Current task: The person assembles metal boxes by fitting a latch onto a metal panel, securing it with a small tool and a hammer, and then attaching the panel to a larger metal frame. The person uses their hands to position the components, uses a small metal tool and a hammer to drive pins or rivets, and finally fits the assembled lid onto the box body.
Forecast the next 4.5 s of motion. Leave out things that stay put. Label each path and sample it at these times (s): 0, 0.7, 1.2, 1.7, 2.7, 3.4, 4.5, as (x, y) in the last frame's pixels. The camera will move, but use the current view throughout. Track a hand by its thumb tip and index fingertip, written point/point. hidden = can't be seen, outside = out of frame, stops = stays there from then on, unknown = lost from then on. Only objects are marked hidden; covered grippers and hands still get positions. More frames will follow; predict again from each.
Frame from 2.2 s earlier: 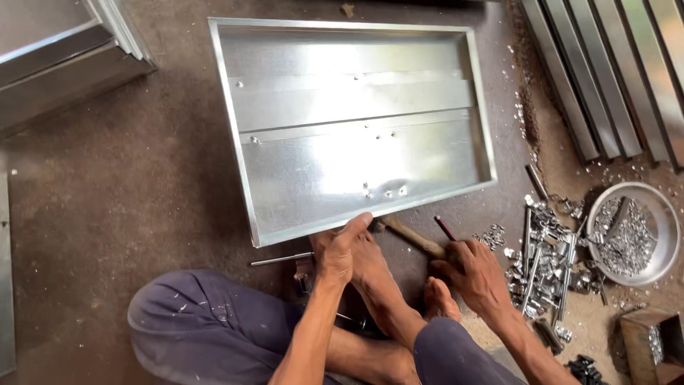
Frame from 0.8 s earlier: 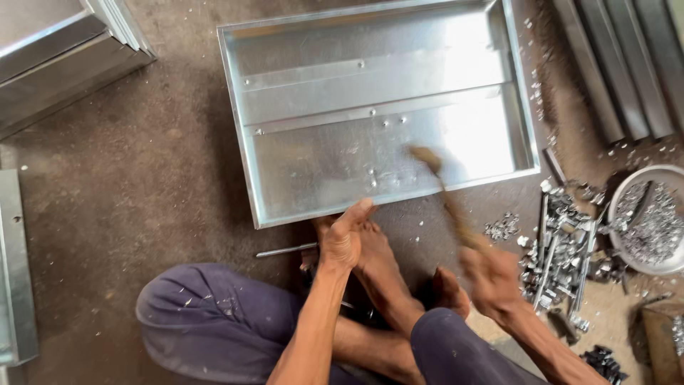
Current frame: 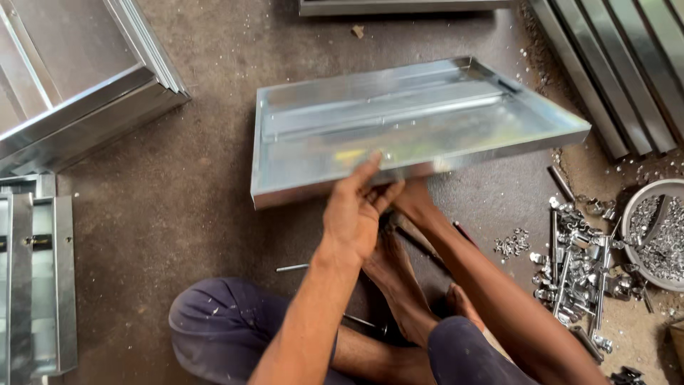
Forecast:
shallow metal box lid: (401, 123) (380, 124) (381, 127) (375, 108) (377, 106) (505, 3) (391, 153)
wooden-handled hammer: (422, 246) (422, 246) (422, 247) (417, 219) (439, 236) (430, 225) (498, 279)
rectangular iron block: (387, 219) (355, 207) (355, 207) (355, 207) (355, 207) (355, 207) hidden
latch rod with hasp: (296, 267) (296, 267) (296, 267) (296, 267) (296, 267) (296, 267) (299, 244)
left hand: (375, 158)/(381, 158) (334, 199)/(352, 198) (284, 149)/(276, 162) (303, 173)/(285, 165) (306, 172)/(283, 166) (358, 99)/(334, 79) (283, 248)/(285, 231)
right hand: (367, 192)/(384, 168) (379, 197)/(382, 181) (452, 271)/(462, 258) (462, 262)/(462, 278) (454, 247)/(459, 266) (445, 262)/(448, 245) (559, 258)/(542, 275)

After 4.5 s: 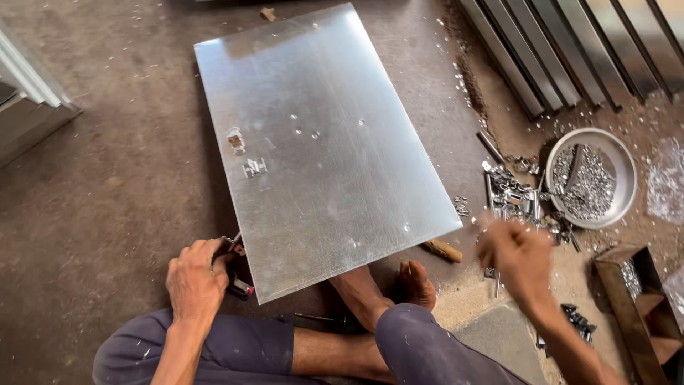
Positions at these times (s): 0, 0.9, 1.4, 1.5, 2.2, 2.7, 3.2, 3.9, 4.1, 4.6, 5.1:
shallow metal box lid: (318, 152) (318, 152) (318, 152) (318, 152) (318, 152) (318, 152) (318, 152) (318, 152) (318, 152) (318, 152) (310, 139)
latch rod with hasp: (233, 255) (258, 252) (283, 192) (318, 162) (307, 126) (253, 120) (266, 120) (256, 123) (259, 126) (258, 130) (263, 126)
small metal latch bracket: hidden (485, 175) (425, 182) (425, 196) (420, 169) (417, 148) (299, 117) (293, 125) (295, 126) (290, 128) (306, 117)
left hand: (217, 261)/(216, 242) (263, 249)/(263, 236) (320, 188)/(317, 177) (361, 158)/(359, 146) (359, 121)/(363, 120) (288, 119)/(293, 114) (296, 127)/(291, 119) (289, 126)/(289, 120) (290, 126)/(290, 121) (291, 129)/(294, 123) (264, 187)/(252, 146)
right hand: (487, 222)/(475, 239) (460, 181)/(459, 179) (428, 171)/(427, 166) (424, 175)/(425, 170) (404, 155)/(408, 153) (393, 148)/(395, 147) (295, 106)/(301, 108) (303, 121)/(300, 120) (300, 125)/(306, 113) (300, 128)/(306, 114) (320, 119)/(301, 100)

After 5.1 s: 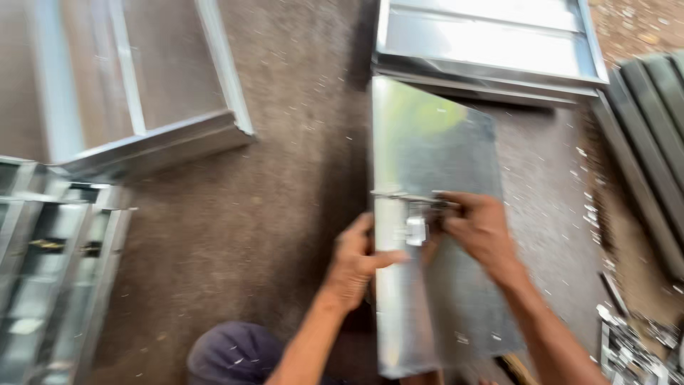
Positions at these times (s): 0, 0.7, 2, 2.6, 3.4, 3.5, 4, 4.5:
shallow metal box lid: (438, 225) (580, 219) (386, 181) (378, 208) (378, 198) (380, 199) (376, 201) (385, 216)
wooden-handled hammer: (513, 369) hidden hidden (479, 337) (442, 252) (461, 251) (441, 263) (505, 250)
latch rod with hasp: (415, 205) hidden (404, 243) (402, 305) (399, 295) (401, 298) (397, 299) (405, 312)
left hand: (405, 256)/(397, 217) (664, 378)/(659, 322) (355, 183)/(377, 176) (355, 244)/(377, 237) (354, 230)/(379, 226) (356, 230)/(381, 225) (357, 228)/(382, 225) (360, 242)/(386, 239)
right hand: (454, 211)/(439, 190) (455, 256)/(437, 224) (388, 286)/(417, 240) (501, 376)/(517, 359) (471, 310)/(464, 324) (472, 304)/(465, 323) (477, 319)/(479, 337) (494, 310)/(509, 314)

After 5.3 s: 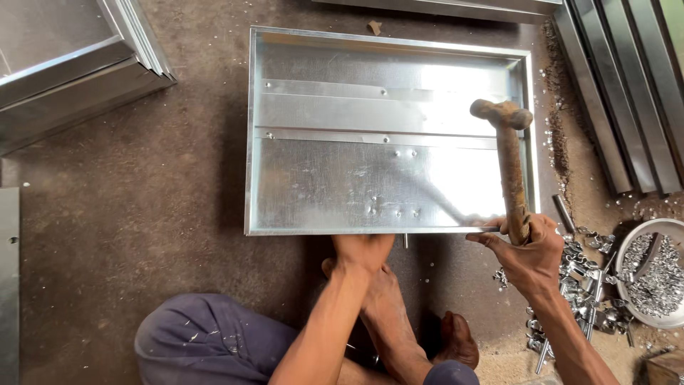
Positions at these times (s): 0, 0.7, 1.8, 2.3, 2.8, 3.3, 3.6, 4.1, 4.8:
shallow metal box lid: (390, 134) (397, 138) (433, 74) outside outside outside outside outside outside
wooden-handled hammer: (511, 171) (445, 177) (445, 267) (423, 224) stops
rectangular iron block: hidden hidden hidden (378, 106) (378, 106) (378, 106) (378, 106) (378, 106) (364, 89)
latch rod with hasp: (406, 241) (407, 235) (445, 152) hidden hidden hidden hidden hidden hidden
left hand: (348, 210)/(374, 197) (361, 219)/(411, 178) (396, 122)/(433, 100) outside outside outside outside outside outside
right hand: (476, 238)/(493, 239) (455, 240)/(450, 259) (461, 303)/(465, 303) (450, 263)/(459, 251) (467, 273)/(472, 267) (463, 279)/(467, 278) (464, 276)/(468, 273) (446, 236)/(449, 227) (348, 126)/(386, 67)

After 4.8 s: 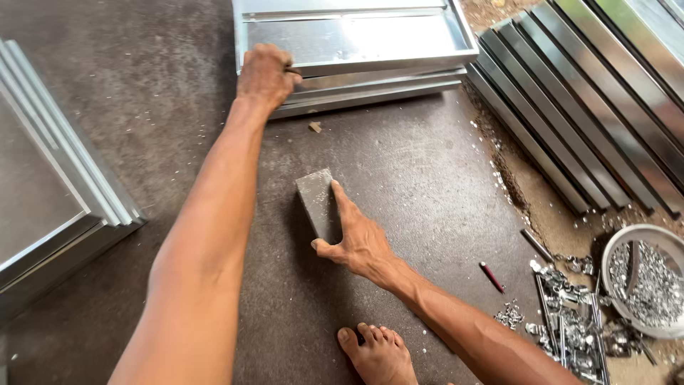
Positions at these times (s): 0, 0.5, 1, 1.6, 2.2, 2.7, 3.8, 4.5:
shallow metal box lid: (353, 21) (324, 35) (336, 20) stops
shallow metal box lid: (30, 176) (30, 176) outside (270, 258) (316, 293) (302, 298) (435, 144) (325, 227)
rectangular iron block: (321, 205) (316, 241) (324, 321) (324, 321) (324, 321) (324, 321) (324, 321) (314, 310)
left hand: (296, 81)/(283, 72) (231, 111)/(200, 81) outside unknown
right hand: (313, 245)/(336, 177) (337, 283)/(329, 216) (226, 311)/(202, 263) (329, 380)/(374, 292) (333, 202)/(366, 221) (481, 164)/(493, 196) (465, 288)/(492, 296) (330, 351)/(312, 283)

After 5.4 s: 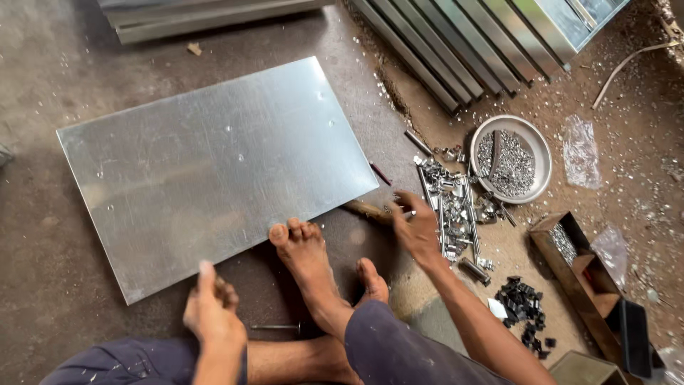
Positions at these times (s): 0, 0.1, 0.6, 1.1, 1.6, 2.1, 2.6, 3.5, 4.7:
small shiny metal brackets: hidden hidden hidden (359, 227) (378, 225) (368, 228) (361, 250) hidden (348, 239)
left hand: (212, 265)/(213, 267) (269, 265)/(267, 266) (401, 234)/(399, 244) (372, 218)/(369, 207) (388, 233)/(383, 211) (369, 237)/(368, 220) (360, 226)/(364, 234) (443, 266)/(445, 239) (358, 246)/(354, 226)
right hand: (390, 203)/(396, 192) (413, 207)/(416, 196) (423, 227)/(427, 219) (430, 173)/(430, 160) (403, 207)/(403, 200) (438, 229)/(441, 219) (391, 258)/(390, 230) (410, 309)/(392, 283) (560, 199)/(552, 181)

